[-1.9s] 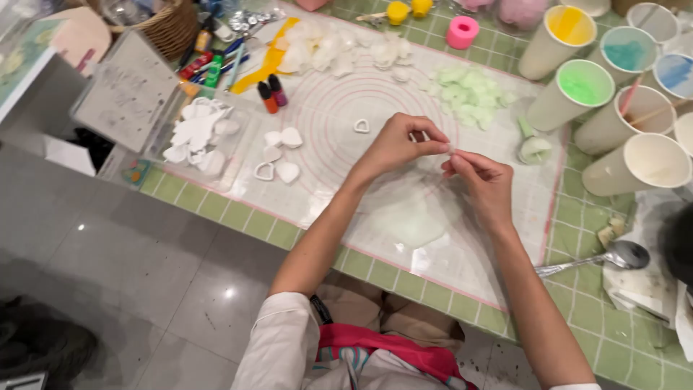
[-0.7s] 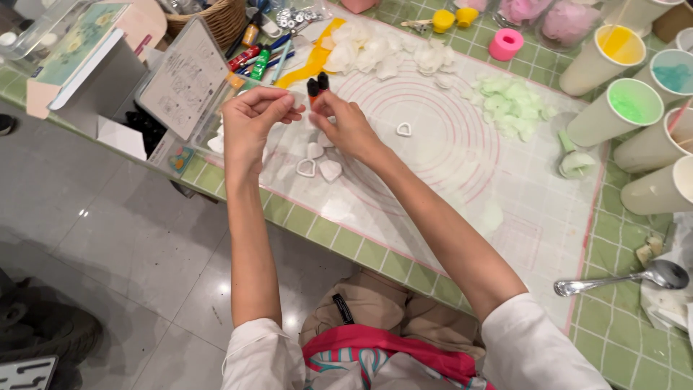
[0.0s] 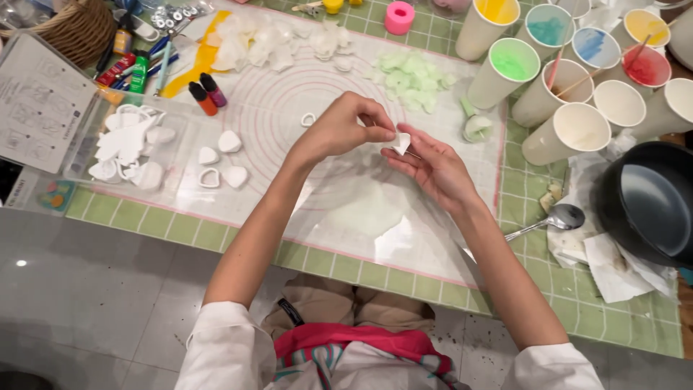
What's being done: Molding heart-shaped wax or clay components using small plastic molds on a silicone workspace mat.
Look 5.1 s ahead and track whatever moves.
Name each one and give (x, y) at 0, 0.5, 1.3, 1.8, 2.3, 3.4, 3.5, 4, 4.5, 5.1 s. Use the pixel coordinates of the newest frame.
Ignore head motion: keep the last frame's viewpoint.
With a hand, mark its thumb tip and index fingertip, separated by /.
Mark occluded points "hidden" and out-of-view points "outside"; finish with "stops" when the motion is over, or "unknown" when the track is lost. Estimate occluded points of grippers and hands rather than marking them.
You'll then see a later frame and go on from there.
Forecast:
white concave petal mold half: (401, 142) (416, 138) (420, 135) (422, 133) (422, 134) (430, 125) (428, 126) (423, 132) (423, 118) (453, 112)
white convex petal mold half: (208, 156) (208, 156) (208, 156) (208, 156) (208, 156) (208, 156) (208, 156) (266, 134) (335, 107) (443, 115)
thin pale green wax petal: (396, 139) (405, 136) (418, 133) (422, 131) (421, 132) (429, 125) (427, 126) (423, 131) (423, 117) hidden
left hand: (390, 135)/(390, 132) (415, 130)/(412, 127) (420, 126)/(419, 120) (422, 129)/(419, 128) (419, 129)/(416, 123) (329, 114)/(315, 101) (322, 119)/(314, 106) (235, 140)/(227, 127) (343, 116)/(332, 96) (453, 122)/(449, 104)
right hand: (417, 137)/(397, 125) (431, 130)/(410, 126) (435, 127)/(413, 122) (438, 127)/(417, 120) (437, 129)/(417, 121) (448, 123)/(427, 114) (448, 123)/(428, 113) (442, 128)/(421, 120) (441, 118)/(419, 109) (469, 115)/(452, 99)

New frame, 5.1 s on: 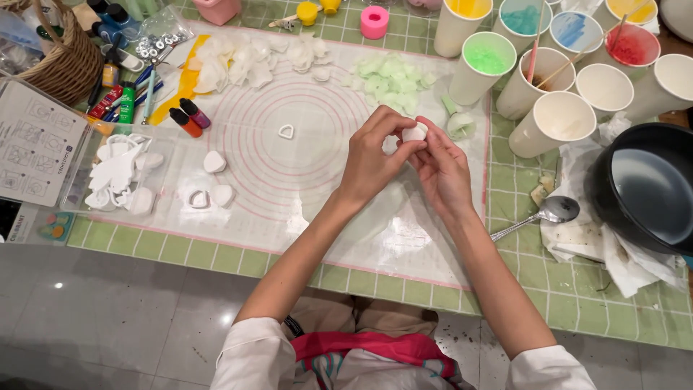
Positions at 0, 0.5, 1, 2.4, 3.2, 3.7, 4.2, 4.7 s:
white concave petal mold half: (419, 132) (418, 137) (418, 143) (415, 139) (415, 146) (421, 150) (418, 149) (420, 155)
white convex petal mold half: (412, 133) (415, 133) (416, 136) (407, 140) (374, 125) (375, 148) stops
left hand: (418, 144)/(412, 127) (416, 147)/(410, 118) (421, 158)/(419, 134) (410, 145)/(393, 110) (366, 121)/(380, 110) (403, 147)/(409, 137) (406, 150)/(409, 134) (410, 161)/(404, 157)
right hand: (435, 133)/(418, 117) (438, 139)/(416, 119) (423, 149)/(422, 125) (431, 145)/(420, 121) (426, 150)/(415, 131) (434, 148)/(424, 140) (423, 160)/(416, 135) (426, 160)/(419, 146)

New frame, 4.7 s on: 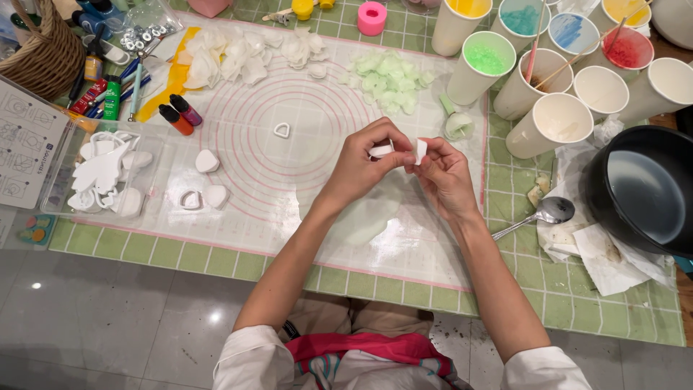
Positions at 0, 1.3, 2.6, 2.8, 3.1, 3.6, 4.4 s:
white concave petal mold half: (420, 152) (422, 164) (429, 165) (431, 165) (432, 167) (437, 159) (407, 158)
white convex petal mold half: (380, 151) (387, 147) (369, 144) (369, 144) (370, 146) (328, 94) hidden
thin pale green wax petal: hidden hidden (402, 141) (403, 139) (404, 142) (355, 95) hidden
left hand: (411, 158)/(406, 154) (417, 150)/(413, 141) (399, 139)/(394, 142) (399, 138)/(394, 141) (400, 140)/(396, 144) (354, 93)/(349, 92) (268, 118)/(268, 102)
right hand: (426, 157)/(419, 142) (422, 142)/(405, 144) (407, 153)/(410, 144) (404, 153)/(414, 142) (409, 153)/(411, 146) (410, 150)/(411, 143) (421, 143)/(398, 139)

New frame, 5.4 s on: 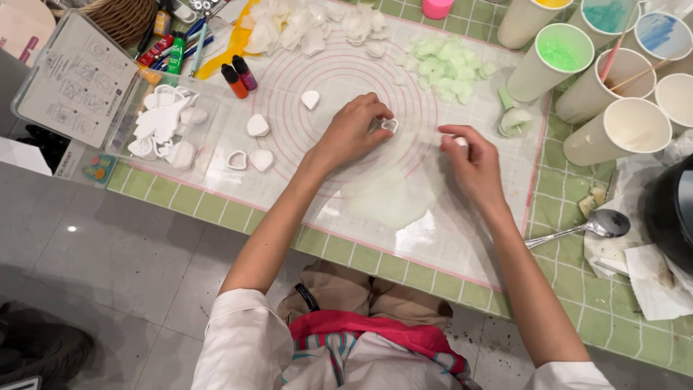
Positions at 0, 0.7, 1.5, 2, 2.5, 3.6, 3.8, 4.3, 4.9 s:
white heart-shaped outline cutter: (389, 126) (390, 122) (395, 121) (395, 120) (393, 122) (444, 121) (442, 128) (436, 131) (430, 133)
white concave petal mold half: (460, 142) hidden hidden hidden (466, 135) (469, 151) (470, 154) (464, 155) (468, 149)
left hand: (389, 134)/(389, 120) (392, 133)/(389, 121) (389, 126)/(394, 119) (393, 118)/(389, 121) (393, 130)/(392, 118) (433, 116)/(441, 109) (434, 127)/(440, 117) (431, 131)/(434, 125) (425, 134)/(432, 125)
right hand: (450, 137)/(444, 128) (416, 135)/(401, 122) (412, 132)/(406, 131) (415, 139)/(407, 131) (469, 120)/(455, 110) (440, 138)/(448, 110) (441, 138)/(445, 114) (436, 143)/(437, 119) (443, 139)/(439, 134)

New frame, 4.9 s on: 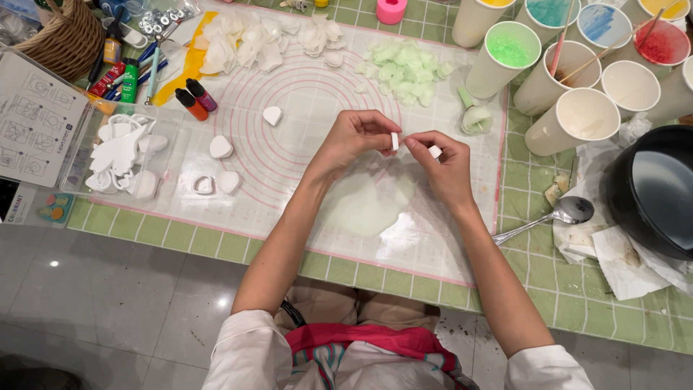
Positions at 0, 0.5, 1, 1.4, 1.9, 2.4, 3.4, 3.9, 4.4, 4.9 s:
white heart-shaped outline cutter: (394, 141) (358, 122) (325, 105) stops
white concave petal mold half: (434, 152) (429, 145) (424, 139) (420, 135) (415, 135) (418, 133) (413, 131) (416, 128) stops
white convex petal mold half: (272, 115) (272, 115) (272, 115) (272, 115) (272, 115) (272, 115) (272, 115) (291, 100) (407, 131) (410, 130)
thin pale green wax petal: (403, 146) (418, 129) (415, 126) (417, 132) (415, 134) (418, 132) (413, 130) (416, 127) (422, 127) hidden
left hand: (391, 140)/(397, 131) (332, 90)/(341, 77) (407, 124)/(409, 121) (405, 133)/(405, 133) (410, 135)/(409, 133) (414, 130)/(411, 127) (386, 109)/(382, 105) (291, 104)/(290, 90) (405, 133)/(409, 120) (406, 132)/(411, 118)
right hand: (409, 144)/(405, 140) (425, 130)/(416, 131) (424, 133)/(415, 133) (433, 137)/(414, 121) (425, 135)/(408, 124) (429, 133)/(409, 120) (419, 138)/(407, 123) (434, 127)/(413, 116) stops

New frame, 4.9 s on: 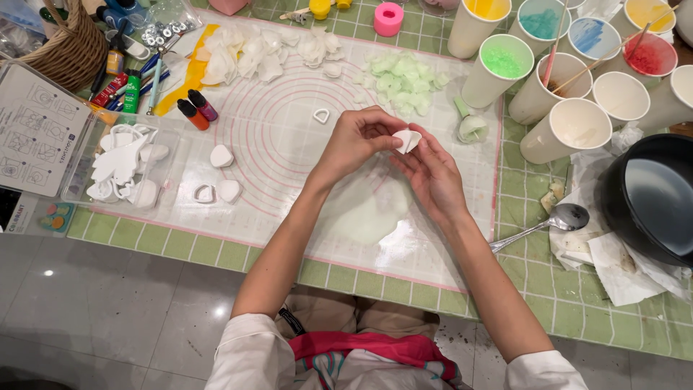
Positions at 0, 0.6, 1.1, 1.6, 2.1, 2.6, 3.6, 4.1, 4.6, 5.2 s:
white concave petal mold half: (414, 139) (414, 144) (427, 145) (428, 148) (426, 148) (425, 146) stops
white convex petal mold half: (403, 140) (409, 144) (426, 137) (427, 145) (425, 144) (426, 143) (417, 137) (415, 142) (382, 136) (388, 139)
left hand: (399, 142)/(404, 129) (409, 144)/(412, 133) (430, 167)/(430, 111) (430, 149)/(433, 135) (425, 146)/(430, 133) (424, 145)/(430, 132) (419, 146)/(419, 127) (416, 146)/(418, 129) (404, 132)/(414, 129) (416, 142)/(415, 138)
right hand: (426, 140)/(410, 125) (431, 138)/(401, 132) (421, 155)/(423, 125) (430, 148)/(423, 135) (424, 151)/(421, 134) (425, 149)/(418, 131) (429, 147)/(423, 124) (425, 148)/(419, 130) (440, 143)/(426, 133) (432, 145)/(430, 138)

